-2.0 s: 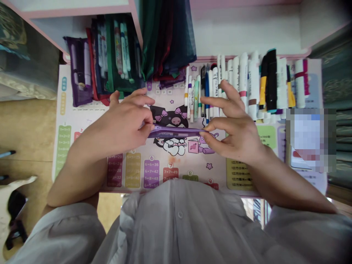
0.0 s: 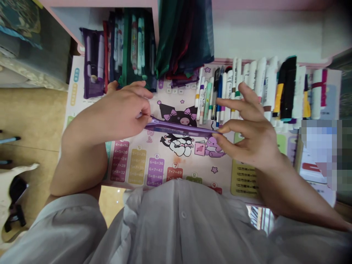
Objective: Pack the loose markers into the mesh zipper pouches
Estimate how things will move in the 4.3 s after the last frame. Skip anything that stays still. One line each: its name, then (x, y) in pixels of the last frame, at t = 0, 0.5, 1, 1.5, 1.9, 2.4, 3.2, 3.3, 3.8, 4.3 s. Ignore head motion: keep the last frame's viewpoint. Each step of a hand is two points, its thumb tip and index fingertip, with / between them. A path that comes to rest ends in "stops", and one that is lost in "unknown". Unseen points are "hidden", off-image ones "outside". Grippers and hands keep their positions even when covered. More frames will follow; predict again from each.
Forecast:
left hand: (152, 117)/(151, 122) (148, 116)/(147, 122) (144, 115)/(139, 121) (138, 112)/(132, 121) (136, 109)/(130, 119) (132, 109)/(127, 117) (128, 108)/(120, 114) (130, 109)/(120, 114) (119, 109)/(115, 111) (134, 118)/(134, 104)

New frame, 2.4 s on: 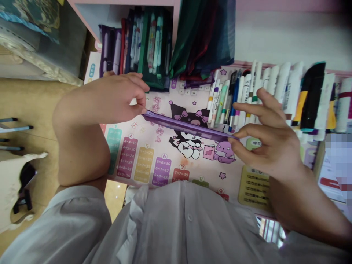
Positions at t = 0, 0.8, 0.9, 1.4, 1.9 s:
left hand: (146, 106)/(139, 114) (143, 105)/(132, 110) (145, 106)/(132, 110) (132, 105)/(128, 107) (146, 115)/(147, 101)

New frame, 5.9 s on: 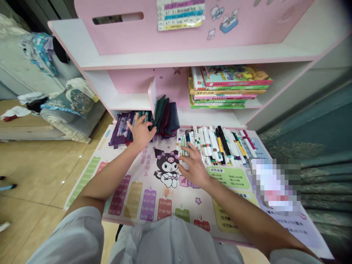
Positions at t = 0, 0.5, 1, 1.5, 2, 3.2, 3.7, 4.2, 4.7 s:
green mesh zipper pouch: (159, 112) (158, 111) (162, 110) (159, 129) (167, 164) (165, 168) (164, 169) (161, 171) (160, 173)
left hand: (154, 127)/(153, 127) (154, 126)/(155, 124) (150, 122)/(151, 124) (142, 141)/(143, 142) (154, 171)/(156, 175) (156, 166)/(152, 160) (158, 167)/(153, 166) (159, 170)/(155, 168) (159, 171)/(152, 170)
right hand: (179, 163)/(178, 161) (179, 162)/(178, 161) (180, 162)/(178, 160) (188, 155)/(188, 148) (169, 154)/(169, 146) (173, 166)/(175, 170) (170, 168)/(174, 171) (154, 163)/(160, 167) (155, 166)/(157, 169)

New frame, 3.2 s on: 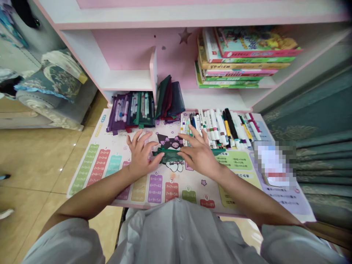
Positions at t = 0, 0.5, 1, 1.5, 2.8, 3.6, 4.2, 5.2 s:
left hand: (161, 152)/(157, 146) (163, 153)/(158, 152) (165, 156)/(160, 154) stops
right hand: (180, 151)/(182, 156) (177, 154)/(180, 157) (160, 149)/(166, 153) (160, 152)/(163, 155) (168, 153)/(169, 157) (170, 153)/(173, 158) (173, 153)/(174, 158) (176, 153)/(179, 158)

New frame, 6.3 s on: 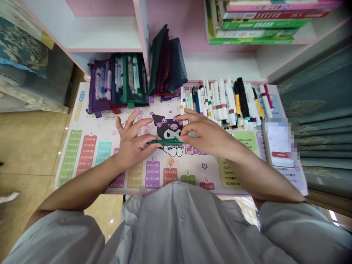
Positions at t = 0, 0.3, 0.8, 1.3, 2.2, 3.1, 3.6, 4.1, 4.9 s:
green mesh zipper pouch: (174, 142) (175, 142) (177, 142) (178, 141) (180, 141) (183, 140) (184, 140) stops
right hand: (181, 137)/(182, 143) (183, 137)/(184, 144) (183, 137)/(186, 144) (186, 137)/(188, 143) (190, 137)/(192, 144) (195, 136)/(197, 143) (196, 137)/(199, 144) (198, 137)/(201, 144) (202, 136)/(206, 143)

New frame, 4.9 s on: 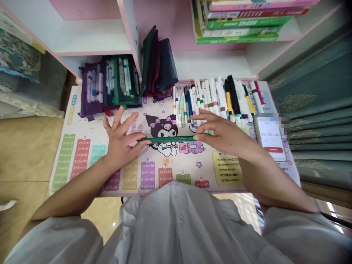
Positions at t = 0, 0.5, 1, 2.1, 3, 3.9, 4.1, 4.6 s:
right hand: (194, 135)/(198, 141) (196, 134)/(200, 141) (199, 135)/(203, 140) (205, 134)/(208, 139) (210, 133)/(213, 138) (219, 132)/(221, 137) stops

